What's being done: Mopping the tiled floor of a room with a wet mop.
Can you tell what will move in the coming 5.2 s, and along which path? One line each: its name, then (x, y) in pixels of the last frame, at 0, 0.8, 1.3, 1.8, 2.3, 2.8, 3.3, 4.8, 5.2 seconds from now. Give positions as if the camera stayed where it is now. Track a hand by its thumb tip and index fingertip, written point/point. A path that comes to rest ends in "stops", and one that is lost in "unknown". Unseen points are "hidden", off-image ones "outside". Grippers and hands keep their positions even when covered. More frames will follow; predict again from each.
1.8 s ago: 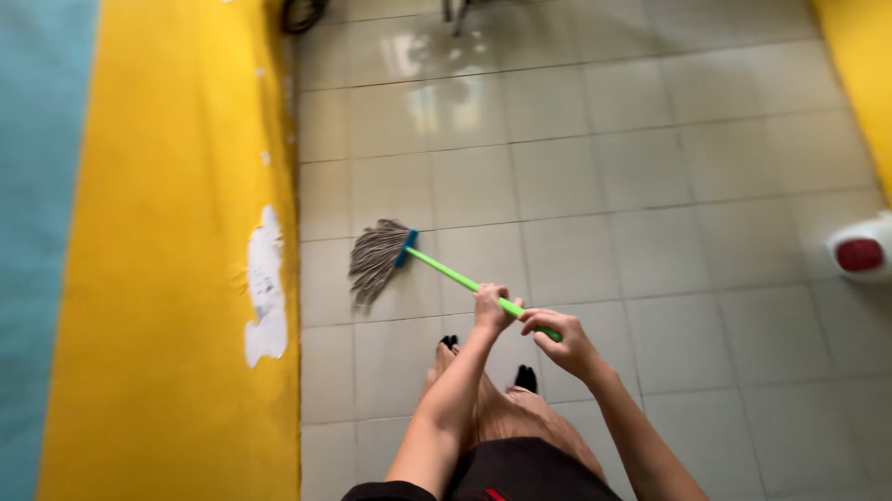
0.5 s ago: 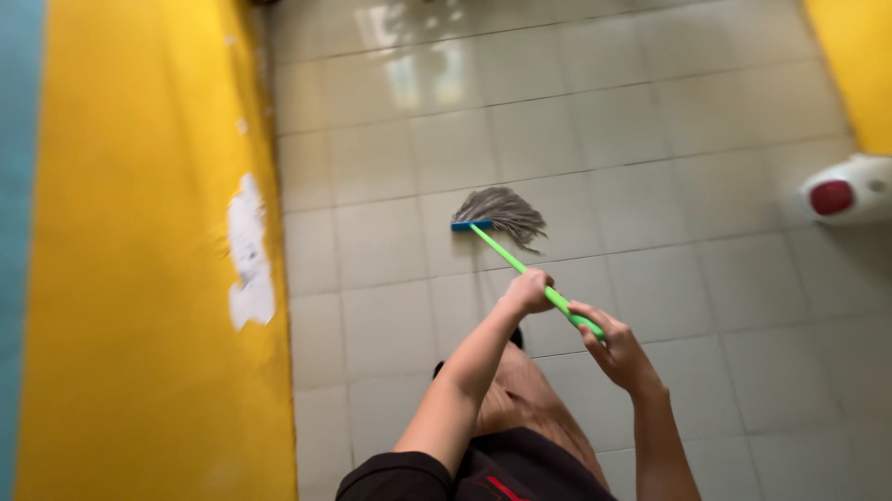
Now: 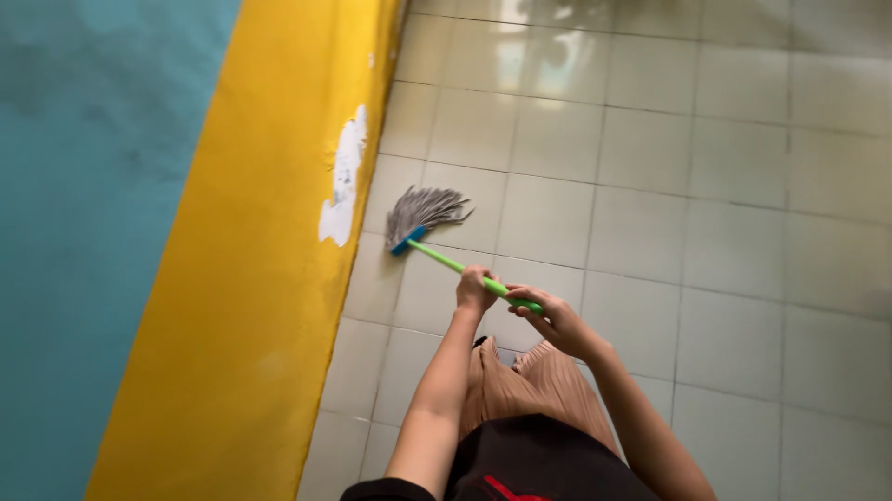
string mop with green handle: (440, 259) (488, 265) (696, 283) (764, 336) (602, 325) (414, 346) (392, 363) outside (561, 463)
left hand: (495, 276)/(490, 283) (546, 297)/(534, 302) (718, 358)/(705, 353) (770, 417)/(755, 405) (651, 376)/(641, 370) (477, 358)/(467, 359) (466, 373)/(451, 375) outside (622, 499)/(614, 489)
right hand: (519, 310)/(507, 294) (585, 339)/(577, 321) (794, 414)/(789, 397) (870, 477)/(866, 460) (715, 437)/(710, 417) (484, 431)/(477, 412) (475, 443)/(465, 424) outside outside

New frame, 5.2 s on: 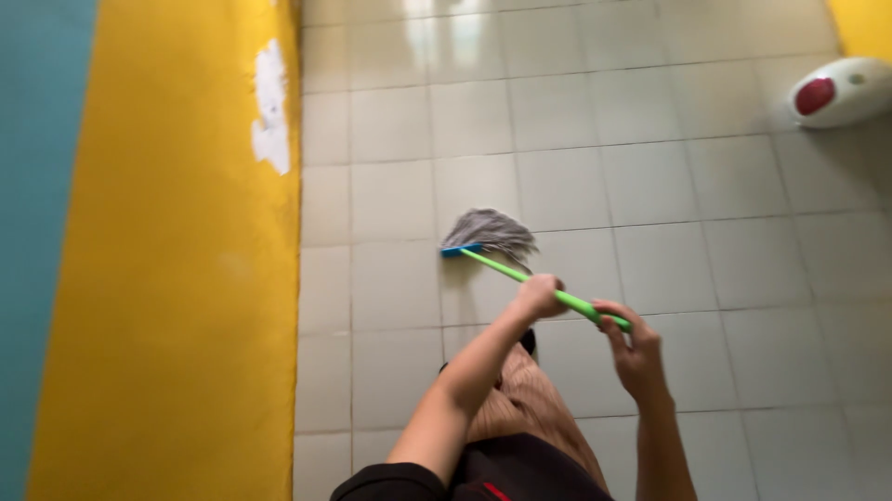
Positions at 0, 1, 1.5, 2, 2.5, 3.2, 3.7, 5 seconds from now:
string mop with green handle: (499, 267) (349, 338) (500, 369) (688, 443) (652, 481) outside outside outside
left hand: (567, 304)/(559, 300) (430, 345)/(417, 351) (575, 394)/(558, 394) outside outside outside outside outside
right hand: (604, 318)/(597, 305) (436, 393)/(425, 382) (624, 483)/(613, 466) outside outside outside outside outside

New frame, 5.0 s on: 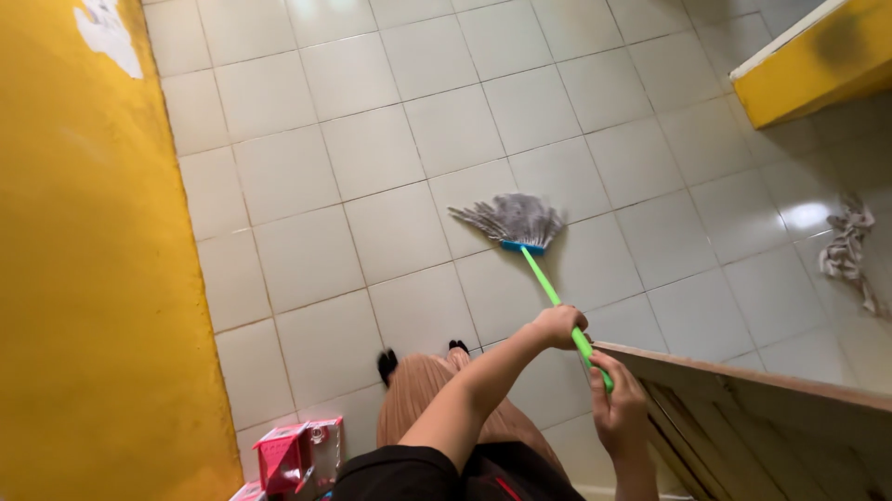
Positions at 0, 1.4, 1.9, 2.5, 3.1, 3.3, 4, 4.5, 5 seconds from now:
string mop with green handle: (544, 281) (217, 453) (350, 411) (537, 374) (415, 366) (334, 385) (211, 395) (294, 312) (448, 228)
left hand: (588, 340)/(574, 335) (317, 414)/(314, 423) (444, 396)/(434, 404) (617, 416)/(604, 410) (502, 375)/(491, 374) (426, 371)/(418, 376) (311, 380)/(297, 386) (392, 291)/(378, 301) (537, 268)/(515, 266)
right hand: (596, 369)/(594, 356) outside/(291, 495) (458, 483)/(449, 475) (663, 486)/(654, 472) (512, 438)/(505, 428) (416, 444)/(408, 435) (288, 460)/(279, 453) (388, 334)/(379, 327) (543, 286)/(537, 273)

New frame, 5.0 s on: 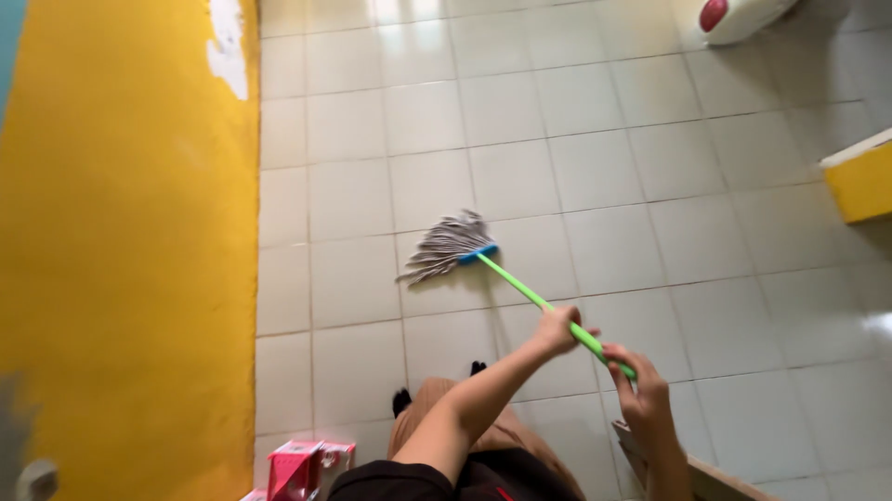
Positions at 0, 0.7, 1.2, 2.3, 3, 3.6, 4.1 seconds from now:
string mop with green handle: (513, 281) (497, 249) (335, 214) (398, 134) (522, 100) (382, 72) (286, 54)
left hand: (596, 334)/(572, 328) (552, 304)/(542, 301) (414, 243)/(405, 246) (473, 160)/(461, 170) (569, 152)/(556, 159) (444, 108)/(438, 114) (351, 90)/(348, 96)
right hand: (613, 364)/(608, 349) (562, 300)/(560, 291) (389, 231)/(383, 227) (474, 144)/(470, 136) (568, 106)/(565, 107) (441, 70)/(433, 65) (340, 50)/(329, 42)

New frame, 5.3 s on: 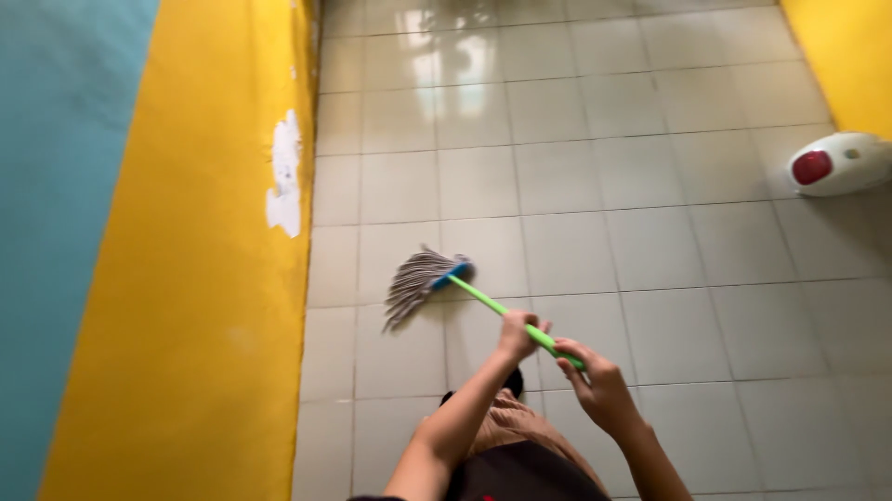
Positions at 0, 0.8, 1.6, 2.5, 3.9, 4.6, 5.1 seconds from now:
string mop with green handle: (478, 295) (566, 259) (355, 233) (376, 194) (434, 113) (359, 121) (439, 69)
left hand: (549, 324)/(535, 331) (603, 316)/(594, 311) (421, 263)/(416, 262) (450, 204)/(438, 217) (499, 139)/(486, 152) (420, 143)/(412, 152) (502, 98)/(492, 107)
right hand: (559, 361)/(557, 342) (625, 319)/(622, 308) (420, 265)/(411, 256) (451, 217)/(444, 208) (510, 113)/(504, 111) (425, 122)/(416, 114) (507, 67)/(500, 64)

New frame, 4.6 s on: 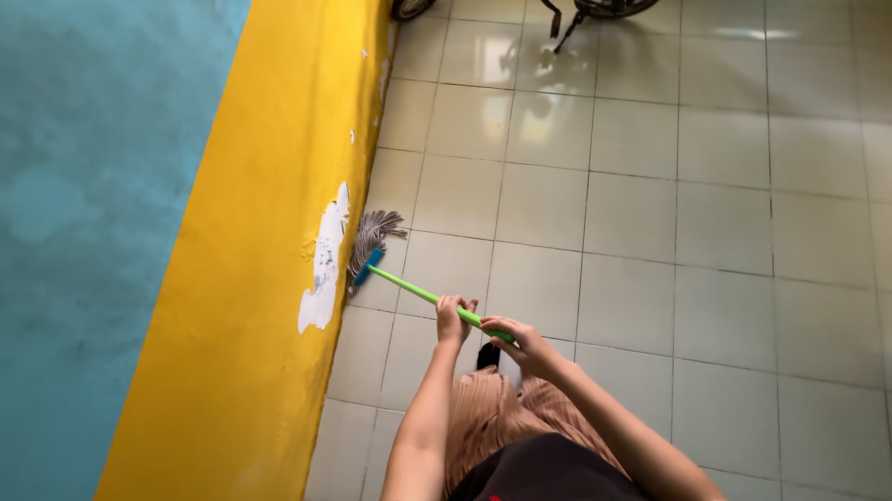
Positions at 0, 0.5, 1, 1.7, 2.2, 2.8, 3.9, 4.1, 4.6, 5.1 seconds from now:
string mop with green handle: (407, 285) (524, 252) (709, 258) (570, 187) (473, 169) (409, 130) (453, 121) (440, 114) (496, 113) (621, 98)
left hand: (477, 302)/(464, 310) (595, 284)/(579, 290) (741, 332)/(716, 326) (621, 236)/(613, 238) (521, 201)/(516, 208) (459, 185)/(450, 182) (505, 180)/(496, 178) (488, 165)/(477, 163) (543, 148)/(535, 156) (662, 152)/(651, 157)
right hand: (491, 342)/(482, 324) (626, 324)/(616, 311) (775, 342)/(776, 328) (670, 243)/(664, 227) (550, 205)/(540, 190) (469, 179)/(462, 161) (513, 179)/(512, 162) (489, 163)/(489, 143) (576, 141)/(576, 126) (713, 144)/(716, 130)

